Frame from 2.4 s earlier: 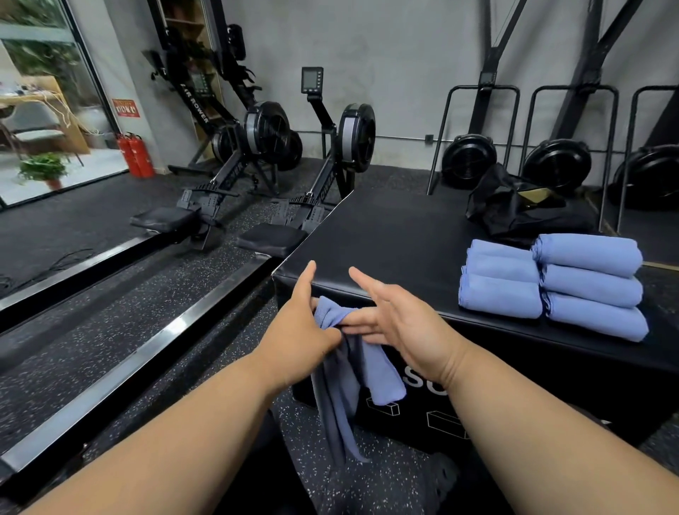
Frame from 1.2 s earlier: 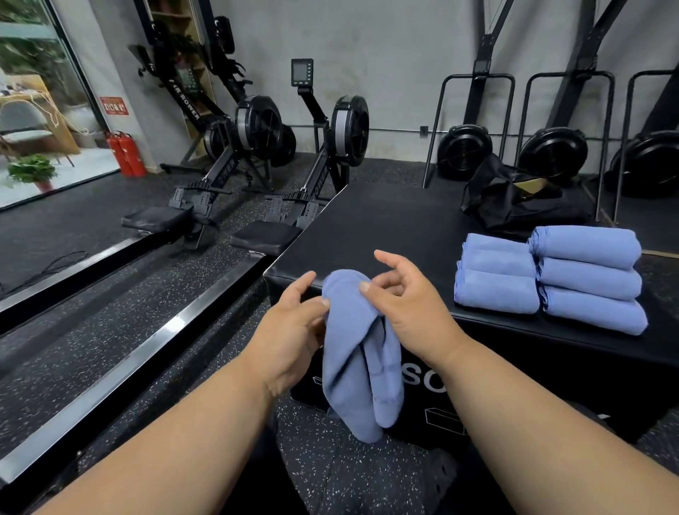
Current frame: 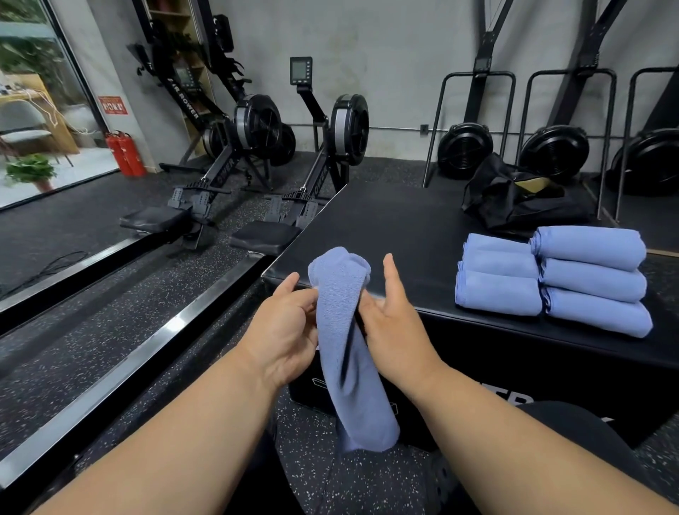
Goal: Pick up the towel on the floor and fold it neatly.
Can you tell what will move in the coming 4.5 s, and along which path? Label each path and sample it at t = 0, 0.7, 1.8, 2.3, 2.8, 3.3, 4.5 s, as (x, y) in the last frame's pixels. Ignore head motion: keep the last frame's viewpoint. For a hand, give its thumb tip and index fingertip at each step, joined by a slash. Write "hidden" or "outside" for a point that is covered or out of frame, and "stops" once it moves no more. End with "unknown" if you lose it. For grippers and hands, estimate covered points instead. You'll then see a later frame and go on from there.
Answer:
blue towel: (348, 348) (348, 330) (315, 306) (322, 353) (322, 336) (343, 354) (338, 378)
left hand: (330, 296)/(303, 273) (287, 275)/(263, 256) (271, 242)/(272, 222) (281, 254)/(281, 235) (274, 286)/(267, 254) (296, 325)/(286, 279) (283, 342)/(291, 336)
right hand: (356, 284)/(392, 249) (383, 278)/(401, 242) (379, 273)/(411, 239) (335, 316)/(351, 269) (380, 278)/(394, 232) (388, 307)/(384, 248) (425, 301)/(415, 275)

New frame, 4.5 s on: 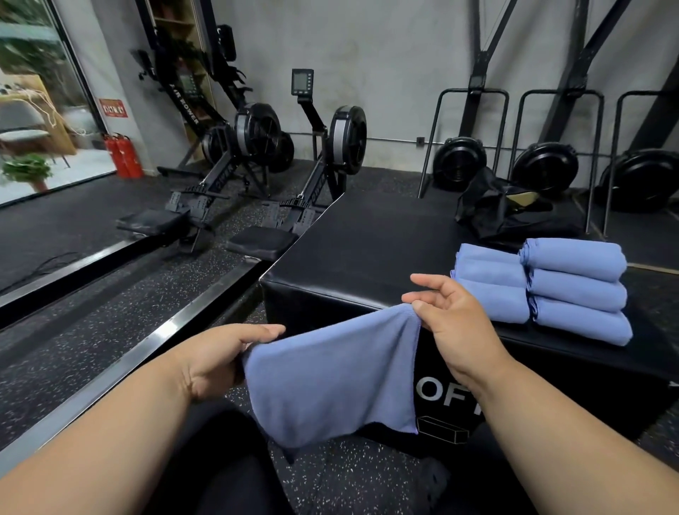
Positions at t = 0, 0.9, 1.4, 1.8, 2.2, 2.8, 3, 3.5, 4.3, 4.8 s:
blue towel: (334, 377) (344, 348) (357, 315) (361, 254) (354, 265) (352, 264) (351, 266) stops
left hand: (282, 341)/(289, 336) (290, 275)/(273, 258) (294, 200)/(297, 213) (327, 192)/(325, 199) (310, 292)/(296, 285) (294, 286)/(283, 274) (293, 287)/(284, 274) (294, 287)/(282, 277) (289, 286)/(280, 278) (286, 251)/(275, 232)
right hand: (418, 305)/(409, 280) (442, 298)/(436, 267) (439, 238)/(441, 213) (415, 204)/(427, 193) (406, 301)/(401, 280) (406, 298)/(396, 280) (402, 305)/(391, 287) (403, 312)/(393, 288) (405, 305)/(390, 287) (428, 271)/(419, 243)

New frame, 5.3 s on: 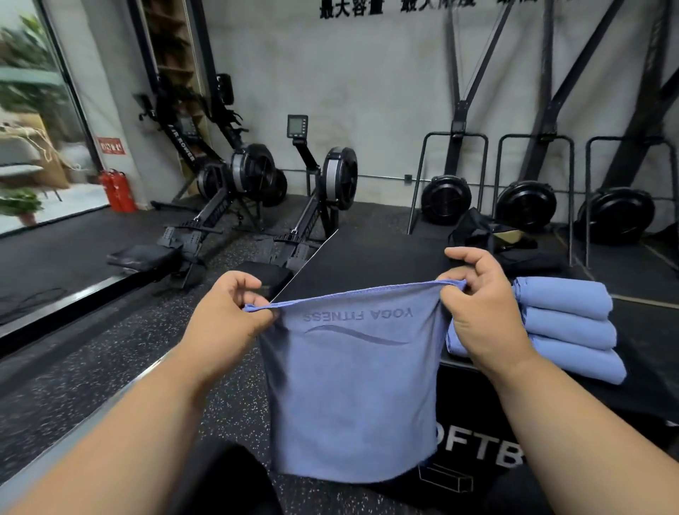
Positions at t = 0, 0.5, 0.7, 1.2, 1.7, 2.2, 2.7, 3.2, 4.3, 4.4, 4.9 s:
blue towel: (352, 382) (346, 378) (339, 378) (346, 401) (344, 390) (353, 425) (344, 424) (339, 424) (348, 344) (347, 280) (347, 270)
left hand: (274, 310)/(262, 285) (260, 333)/(253, 305) (265, 337)/(252, 300) (254, 324)/(247, 311) (307, 323)/(294, 313) (348, 340)/(335, 331) (357, 355)/(337, 327) (323, 348)/(320, 317) (316, 277)/(323, 260) (319, 223)/(319, 207) (332, 282)/(331, 269)
right hand: (448, 287)/(446, 254) (446, 304)/(446, 270) (446, 308)/(444, 274) (438, 326)/(436, 294) (391, 332)/(394, 307) (363, 343)/(370, 323) (398, 322)/(378, 299) (380, 384)/(371, 328) (381, 279)/(373, 259) (382, 227)/(376, 207) (384, 285)/(375, 272)

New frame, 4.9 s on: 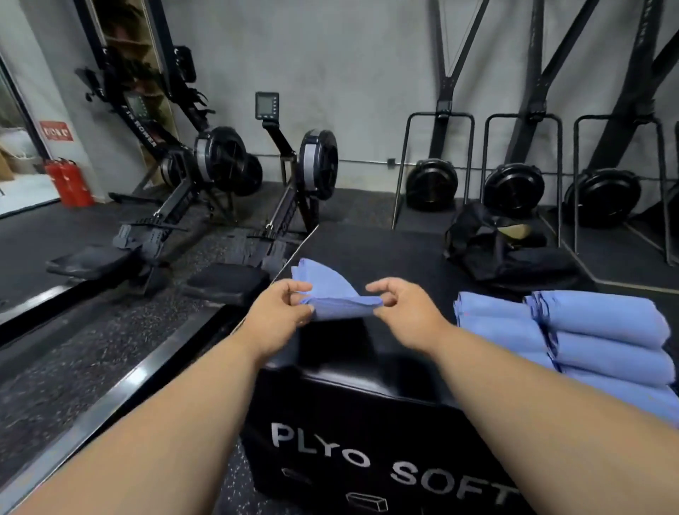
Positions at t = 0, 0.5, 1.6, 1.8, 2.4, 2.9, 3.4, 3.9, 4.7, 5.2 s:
blue towel: (331, 295) (337, 326) (337, 332) (338, 331) (333, 328) (329, 342) (328, 339) (332, 350) (336, 356) (343, 362)
left hand: (312, 315)/(309, 295) (312, 365)/(314, 340) (309, 363)/(325, 345) (324, 388)/(325, 347) (315, 359)/(311, 333) (308, 340)/(289, 323) (318, 377)/(315, 333) (305, 348)/(302, 322) (313, 335)/(311, 316) (328, 338)/(322, 314)
right hand: (380, 313)/(369, 297) (380, 349)/(371, 326) (377, 360)/(360, 338) (368, 378)/(362, 334) (365, 364)/(357, 326) (361, 344)/(361, 327) (358, 347)/(356, 324) (358, 340)/(360, 313) (359, 338)/(360, 322) (361, 354)/(367, 331)

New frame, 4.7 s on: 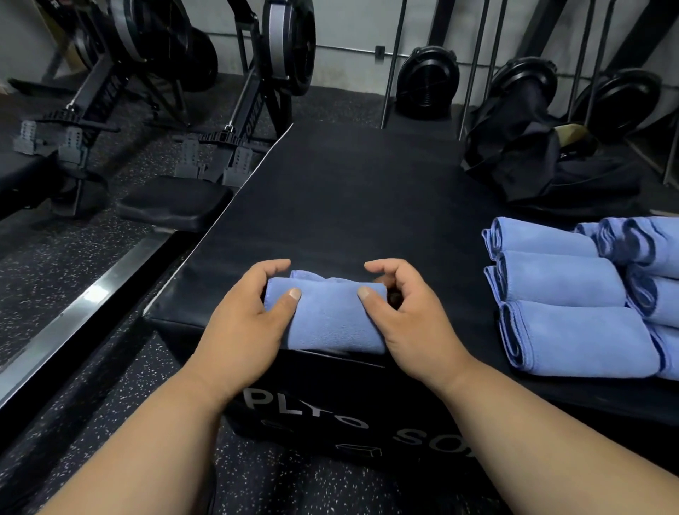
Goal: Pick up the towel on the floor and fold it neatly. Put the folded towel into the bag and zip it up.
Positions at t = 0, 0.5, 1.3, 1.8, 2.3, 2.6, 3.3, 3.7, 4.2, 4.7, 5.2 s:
blue towel: (328, 313) (343, 324) (610, 299) (601, 296) (625, 302) stops
black bag with yellow lining: (548, 154) (548, 154) (548, 154) (548, 154) (548, 154) (548, 154) (548, 154) (549, 163) (528, 170) (429, 178) (393, 213)
left hand: (293, 288)/(288, 258) (317, 293)/(307, 255) (561, 268)/(521, 241) (565, 251)/(523, 234) (583, 261)/(559, 240) (591, 216)/(555, 181) (554, 172)/(545, 140) (533, 176)/(522, 138) (489, 171)/(482, 131) (391, 188)/(362, 142) (343, 306)/(326, 220)
right hand: (364, 291)/(367, 267) (371, 319)/(377, 280) outside (666, 335)/(658, 286) (678, 347)/outside outside outside outside outside (560, 281)/(538, 251) (463, 305)/(458, 260)

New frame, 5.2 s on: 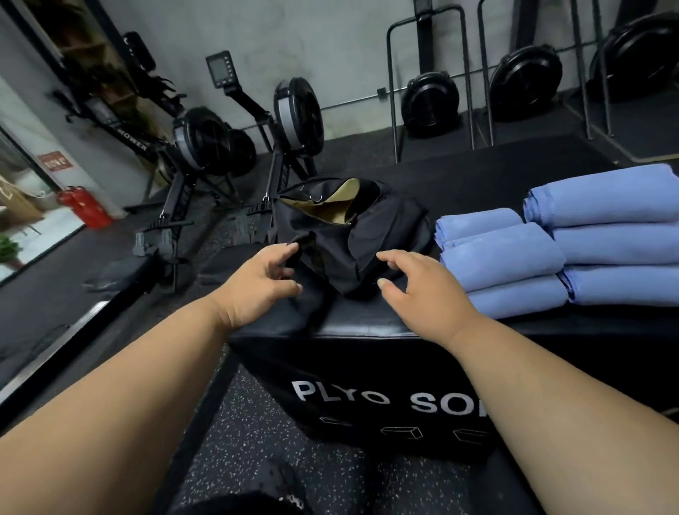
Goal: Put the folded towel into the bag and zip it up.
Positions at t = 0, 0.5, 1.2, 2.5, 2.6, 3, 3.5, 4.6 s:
black bag with yellow lining: (350, 234) (317, 264) (322, 267) (344, 271) (340, 273) (342, 273) (349, 276) (338, 291)
left hand: (304, 294)/(297, 249) (243, 327)/(233, 291) (325, 335)/(304, 274) (314, 331)/(242, 285) (313, 334)/(243, 287) (321, 315)/(270, 261) (308, 264)/(290, 278) (296, 298)/(293, 225)
right hand: (383, 280)/(379, 253) (359, 287)/(357, 259) (376, 271)/(375, 239) (409, 305)/(405, 293) (394, 301)/(395, 281) (381, 308)/(379, 283) (365, 307)/(390, 315) (366, 259)/(390, 218)

